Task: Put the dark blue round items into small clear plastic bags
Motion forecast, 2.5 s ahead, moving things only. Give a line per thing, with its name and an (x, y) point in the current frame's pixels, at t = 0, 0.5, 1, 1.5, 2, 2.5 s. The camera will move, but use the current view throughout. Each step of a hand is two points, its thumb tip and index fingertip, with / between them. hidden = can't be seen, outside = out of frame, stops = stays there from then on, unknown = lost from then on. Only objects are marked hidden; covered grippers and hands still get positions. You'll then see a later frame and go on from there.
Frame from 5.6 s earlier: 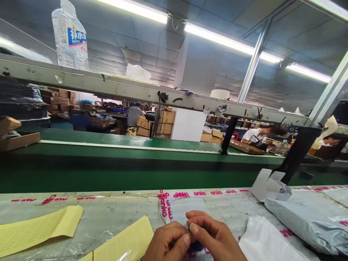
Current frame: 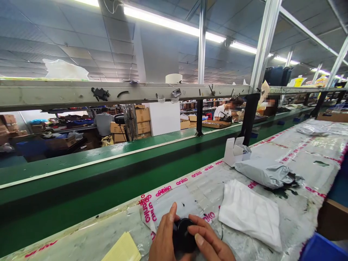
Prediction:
left hand: (184, 245)/(175, 205) (183, 250)/(177, 206) (182, 250)/(179, 207) (181, 250)/(180, 209) (180, 255)/(182, 211) (179, 253)/(181, 209)

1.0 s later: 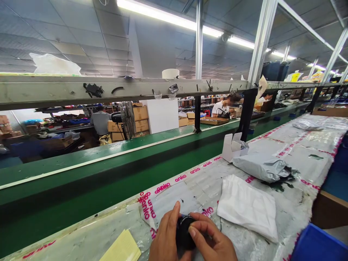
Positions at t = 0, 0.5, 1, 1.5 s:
right hand: (194, 226)/(189, 231) (191, 224)/(190, 231) (192, 224)/(193, 221) (189, 223)/(189, 220)

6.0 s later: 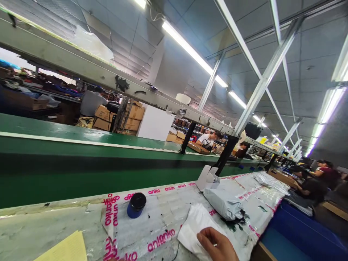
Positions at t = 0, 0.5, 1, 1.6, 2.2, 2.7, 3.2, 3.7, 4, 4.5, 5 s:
small clear plastic bag: hidden (200, 225) (178, 223) (161, 218) (145, 176) (137, 191) (136, 194) (133, 192) (134, 194) (132, 199) (136, 197)
right hand: (198, 233)/(201, 244) (203, 213)/(201, 218) (177, 211)/(178, 218) (172, 206)/(169, 212) (154, 182)/(152, 184) (148, 195)/(145, 198) (149, 198)/(146, 206) (149, 207)/(144, 209) (149, 203)/(143, 205) (155, 215)/(145, 213) (150, 218)/(144, 217)

